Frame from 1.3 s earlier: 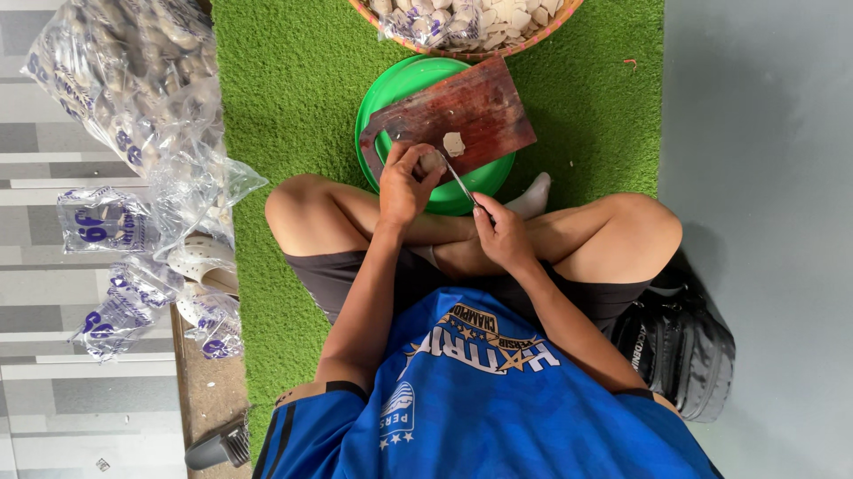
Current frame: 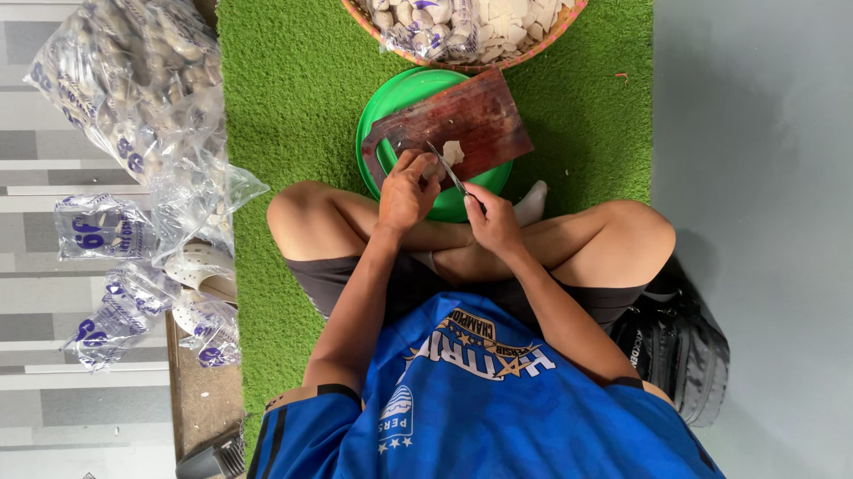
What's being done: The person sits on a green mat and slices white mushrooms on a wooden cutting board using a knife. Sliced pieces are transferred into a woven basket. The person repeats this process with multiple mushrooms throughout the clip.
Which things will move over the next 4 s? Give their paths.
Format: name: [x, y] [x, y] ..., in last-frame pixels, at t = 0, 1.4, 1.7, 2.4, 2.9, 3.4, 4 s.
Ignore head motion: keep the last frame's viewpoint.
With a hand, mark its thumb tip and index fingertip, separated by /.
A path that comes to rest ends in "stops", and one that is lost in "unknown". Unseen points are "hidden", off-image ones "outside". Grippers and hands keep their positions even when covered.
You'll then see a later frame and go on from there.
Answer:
small knife with black handle: [453, 177] [439, 162] [442, 159] [440, 156] [456, 180] [456, 179] [445, 169]
right hand: [467, 197]/[463, 184] [453, 181]/[450, 168] [459, 184]/[456, 170] [454, 180]/[451, 168] [468, 198]/[465, 187] [467, 197]/[464, 185] [460, 188]/[457, 175]

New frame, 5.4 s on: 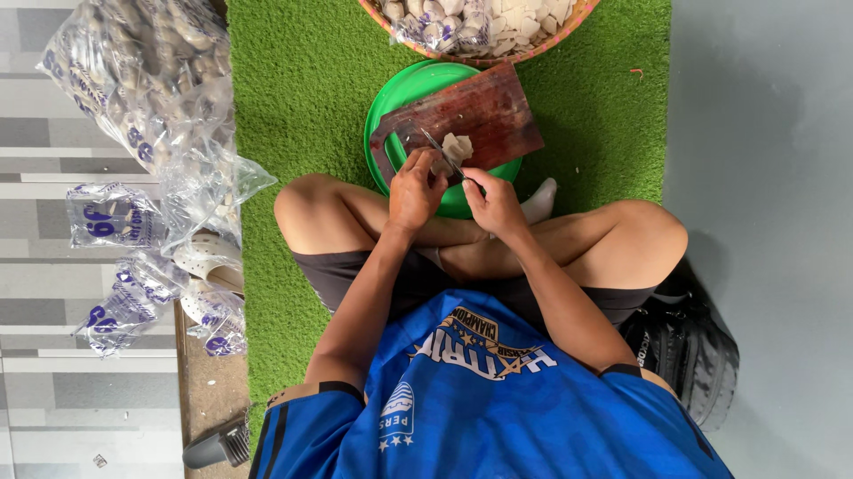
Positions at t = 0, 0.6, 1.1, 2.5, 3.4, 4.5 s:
small knife with black handle: [450, 161] [463, 184] [464, 183] [463, 185] [454, 174] [444, 162]
right hand: [466, 182]/[463, 170] [476, 203]/[473, 193] [476, 201]/[474, 192] [475, 200]/[472, 190] [466, 193]/[464, 184] [461, 184]/[459, 175]

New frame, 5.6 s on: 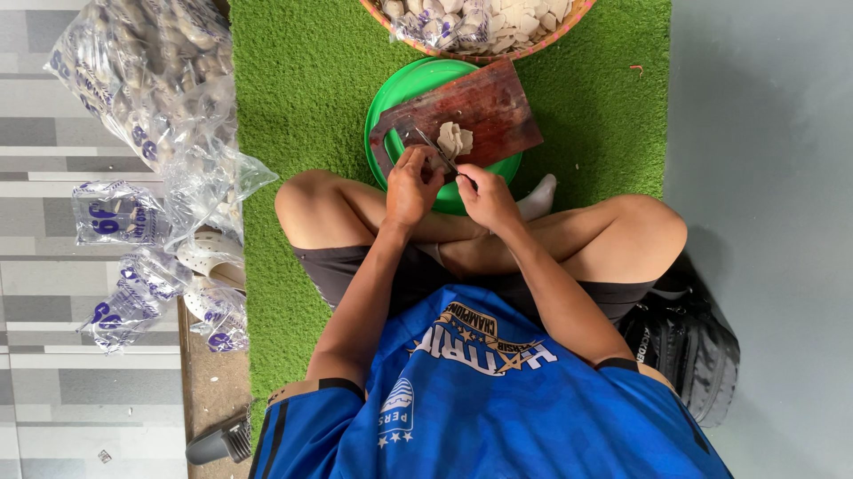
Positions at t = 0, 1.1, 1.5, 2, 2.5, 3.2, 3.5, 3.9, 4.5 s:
small knife with black handle: [443, 157] [453, 167] [458, 179] [463, 182] [442, 159] [464, 183] [453, 168] [461, 185] [462, 186]
right hand: [458, 177]/[457, 170] [468, 188]/[464, 178] [467, 193]/[465, 186] [475, 201]/[473, 190] [457, 177]/[456, 169] [477, 204]/[474, 194] [464, 184]/[462, 176] [472, 202]/[470, 195] [473, 203]/[471, 194]

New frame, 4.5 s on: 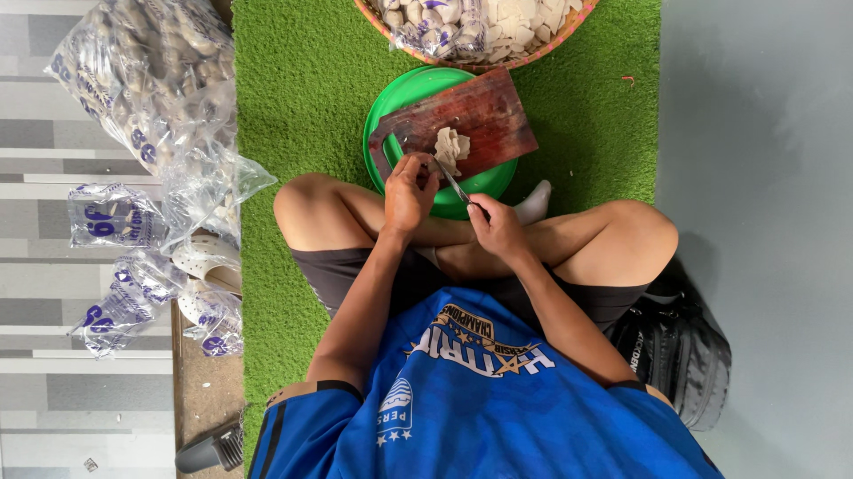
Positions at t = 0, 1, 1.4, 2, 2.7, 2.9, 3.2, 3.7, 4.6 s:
small knife with black handle: [458, 190] [458, 192] [451, 165] [464, 185] [461, 188] [461, 193] [456, 187] [453, 183] [438, 167]
right hand: [469, 207]/[467, 199] [470, 210]/[469, 202] [463, 185]/[464, 178] [473, 205]/[473, 193] [472, 210]/[471, 197] [472, 211]/[470, 196] [466, 205]/[463, 192] [466, 201]/[463, 187] [452, 189]/[449, 175]

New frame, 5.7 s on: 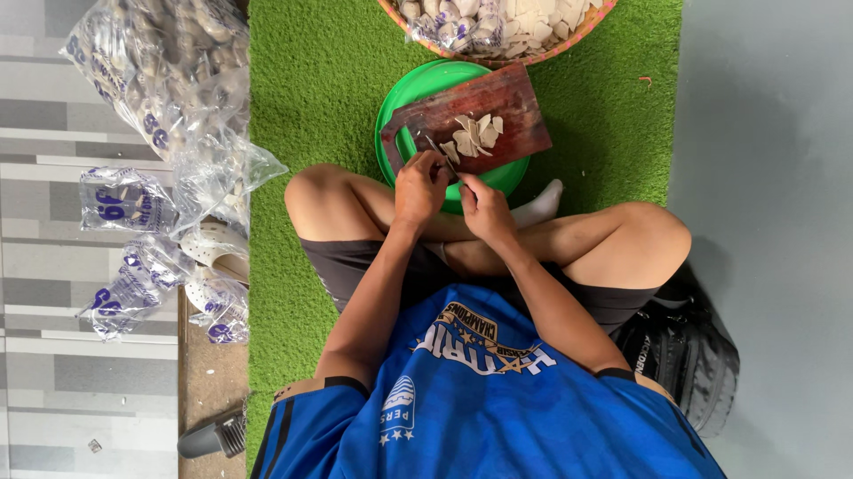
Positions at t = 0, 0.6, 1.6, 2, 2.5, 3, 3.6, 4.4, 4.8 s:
small knife with black handle: [448, 164] [442, 158] [457, 179] [455, 168] [452, 176] [458, 182] [451, 171] [451, 179] [459, 189]
right hand: [461, 187]/[457, 173] [457, 177]/[452, 163] [468, 196]/[466, 184] [464, 187]/[463, 173] [464, 195]/[461, 183] [470, 202]/[468, 188] [460, 189]/[458, 174] [461, 195]/[457, 181] [470, 206]/[468, 194]

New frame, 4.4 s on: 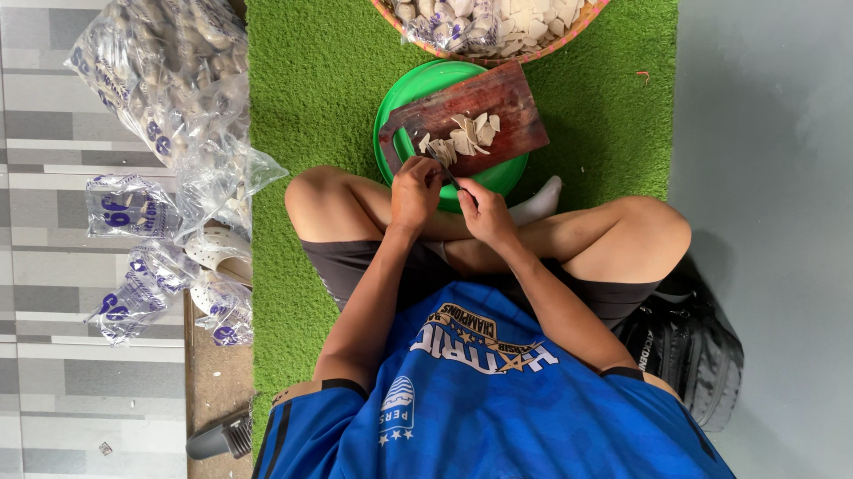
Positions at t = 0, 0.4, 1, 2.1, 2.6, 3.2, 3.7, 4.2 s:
small knife with black handle: [449, 176] [458, 186] [536, 120] [532, 119] stops
reddish-brown wooden cutting board: [467, 125] [467, 125] [471, 126] [468, 132] [469, 134] [460, 144] stops
bunch of white mushroom slices: [464, 137] [464, 137] [475, 139] [483, 134] [468, 128] outside hidden hidden
left hand: [438, 174]/[438, 167] [437, 171]/[437, 165] [449, 178]/[438, 129] [471, 146]/[485, 141] [465, 134]/[468, 123] outside [488, 70]/[496, 54] [440, 166]/[450, 156]
right hand: [459, 191]/[455, 177] [469, 202]/[467, 191] [545, 149]/[543, 135] [541, 148]/[541, 133] stops

